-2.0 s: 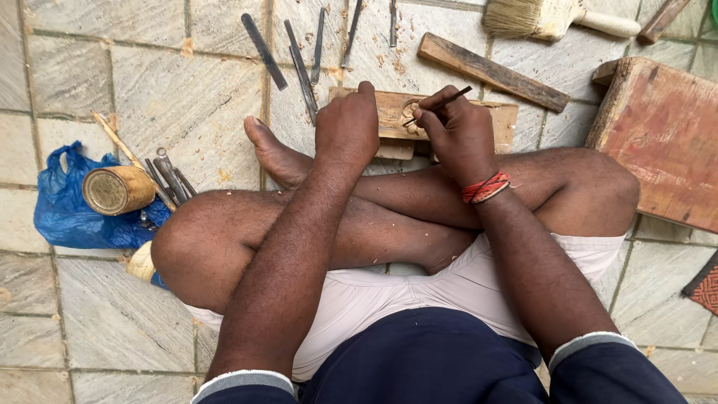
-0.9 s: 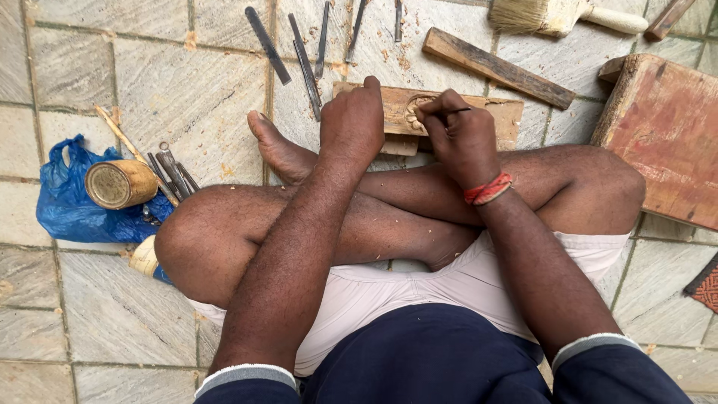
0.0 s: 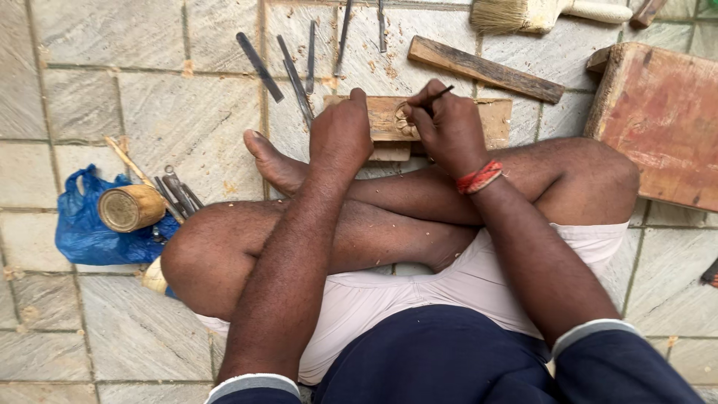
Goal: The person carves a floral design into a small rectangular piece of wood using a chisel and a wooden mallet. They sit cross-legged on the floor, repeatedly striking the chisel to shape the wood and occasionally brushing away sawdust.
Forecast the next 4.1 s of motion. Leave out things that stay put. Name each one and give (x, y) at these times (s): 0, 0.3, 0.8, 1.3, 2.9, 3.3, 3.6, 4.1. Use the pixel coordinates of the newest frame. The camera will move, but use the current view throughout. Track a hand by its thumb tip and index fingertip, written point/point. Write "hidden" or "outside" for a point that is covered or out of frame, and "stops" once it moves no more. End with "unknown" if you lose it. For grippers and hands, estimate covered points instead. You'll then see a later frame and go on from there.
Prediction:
thin metal carving chisel: (427, 101) (421, 106) (428, 104) (436, 100) hidden (550, 15) hidden hidden
left hand: (355, 136)/(353, 105) (358, 133)/(355, 106) (357, 136)/(354, 108) (356, 133)/(353, 107) (306, 112)/(300, 97) (286, 84)/(284, 80) (250, 70)/(246, 60) (291, 65)/(289, 62)
right hand: (403, 103)/(407, 107) (404, 114)/(410, 114) (406, 97)/(414, 99) (411, 103)/(419, 105) (551, 21)/(558, 25) (525, 40)/(534, 27) (496, 68)/(500, 40) (502, 77)/(504, 53)

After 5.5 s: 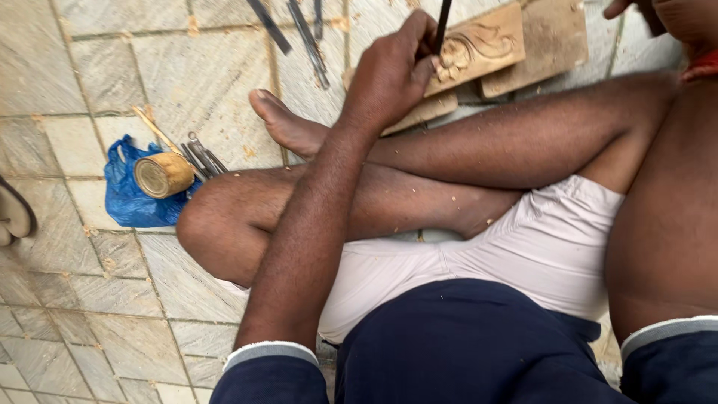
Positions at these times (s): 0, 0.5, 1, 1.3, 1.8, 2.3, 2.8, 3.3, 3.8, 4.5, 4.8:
flat wooden mallet stick: (651, 16) (610, 80) (605, 60) (644, 64) (601, 62) (540, 52) (629, 52) (669, 54) (659, 53) (647, 56) (536, 49)
long dark flat chisel: (442, 22) (448, 46) (451, 50) (449, 51) (448, 50) (435, 47) (437, 44) (404, 35) (385, 50) (410, 62) (420, 70)
left hand: (440, 57)/(433, 37) (443, 67)/(439, 32) (436, 71)/(438, 32) (438, 70)/(439, 37) (430, 71)/(432, 57) (438, 72)/(432, 56) (426, 70)/(429, 46) (416, 39)/(405, 20) (416, 58)/(414, 53) (431, 70)/(427, 63) (433, 74)/(430, 65)
right hand: outside (592, 37)/(579, 55) (555, 69)/(573, 64) (595, 72)/(589, 51) (550, 78)/(560, 42) (549, 83)/(555, 35) (589, 63)/(599, 63) (619, 49)/(603, 56) (616, 48)/(606, 54) (600, 58)/(594, 59) (536, 93)/(536, 64)

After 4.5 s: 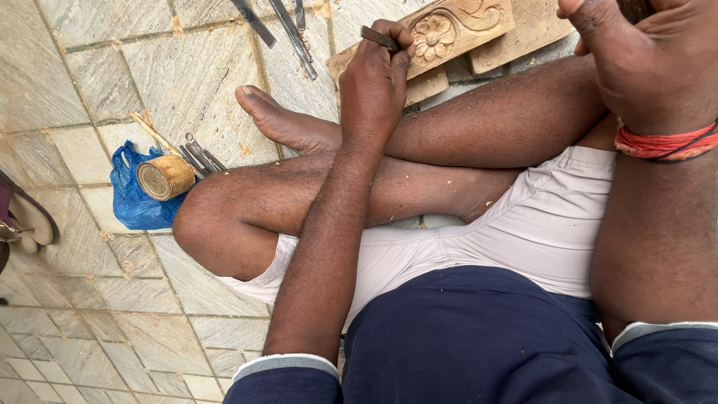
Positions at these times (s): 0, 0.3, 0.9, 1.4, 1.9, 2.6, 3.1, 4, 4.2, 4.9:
flat wooden mallet stick: (634, 11) (503, 19) (364, 18) (375, 16) hidden hidden hidden outside outside outside
long dark flat chisel: (385, 42) (399, 48) (396, 49) (394, 49) (362, 57) (323, 56) (295, 55) stops
left hand: (409, 48)/(403, 41) (413, 51)/(409, 42) (406, 53)/(391, 42) (411, 55)/(394, 35) (402, 53)/(400, 45) (321, 33)/(325, 19) (261, 30)/(259, 31) outside/(260, 2) outside outside
right hand: (582, 18)/(577, 19) (508, 67)/(502, 36) (505, 71)/(490, 26) (506, 69)/(489, 34) outside outside unknown

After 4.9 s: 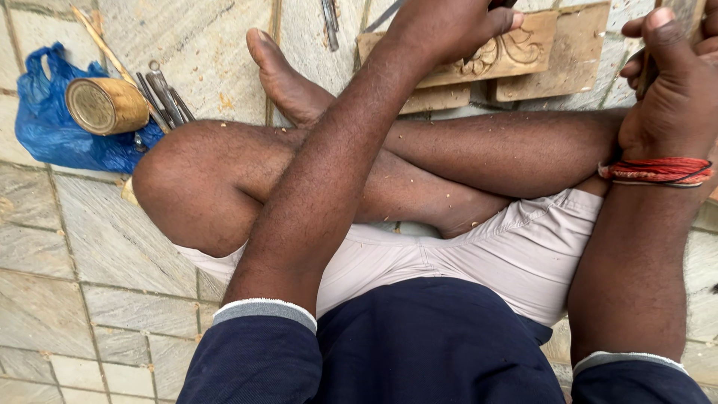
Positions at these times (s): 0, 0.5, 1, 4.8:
flat wooden mallet stick: (676, 22) (673, 34) (626, 40) (641, 57)
left hand: (516, 20)/(493, 15) (515, 22)/(490, 20) (517, 17)/(491, 17) (483, 32)/(468, 30)
right hand: (655, 25)/outside (654, 41)/(643, 44) (604, 57)/(633, 19) (611, 91)/(612, 95)

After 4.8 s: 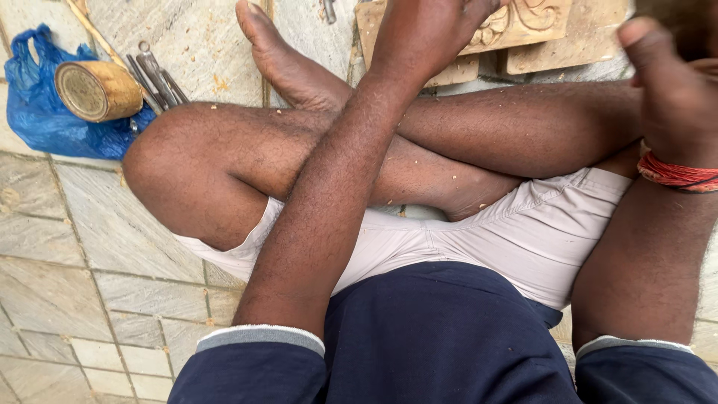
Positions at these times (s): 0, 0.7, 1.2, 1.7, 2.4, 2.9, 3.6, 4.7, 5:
flat wooden mallet stick: (679, 22) outside hidden hidden outside outside outside outside outside
left hand: outside outside/(426, 11) outside/(445, 3) (467, 12)/(454, 12) outside outside outside outside (476, 5)/outside
right hand: (640, 64)/(641, 67) (677, 47)/(659, 53) (695, 47)/(667, 43) (688, 46)/(660, 41) (685, 19)/(683, 4) outside outside outside outside/(711, 22)

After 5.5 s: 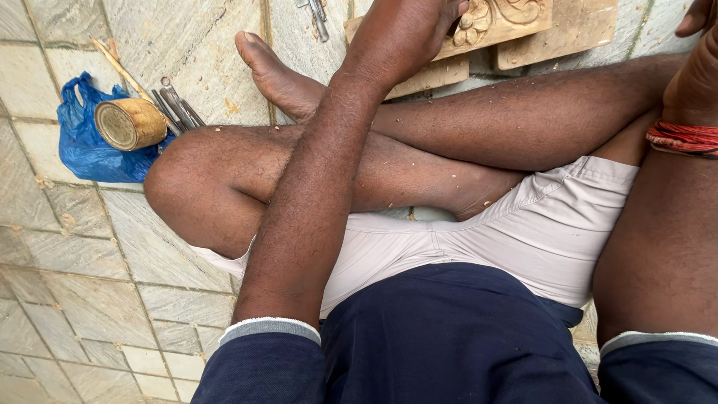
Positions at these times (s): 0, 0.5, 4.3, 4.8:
flat wooden mallet stick: outside (654, 20) hidden (671, 34)
left hand: (461, 9)/(453, 5) (454, 11)/(453, 6) (438, 25)/(439, 21) (439, 24)/(444, 13)
right hand: outside (631, 36)/(613, 35) (651, 41)/(633, 40) (630, 53)/(614, 54)

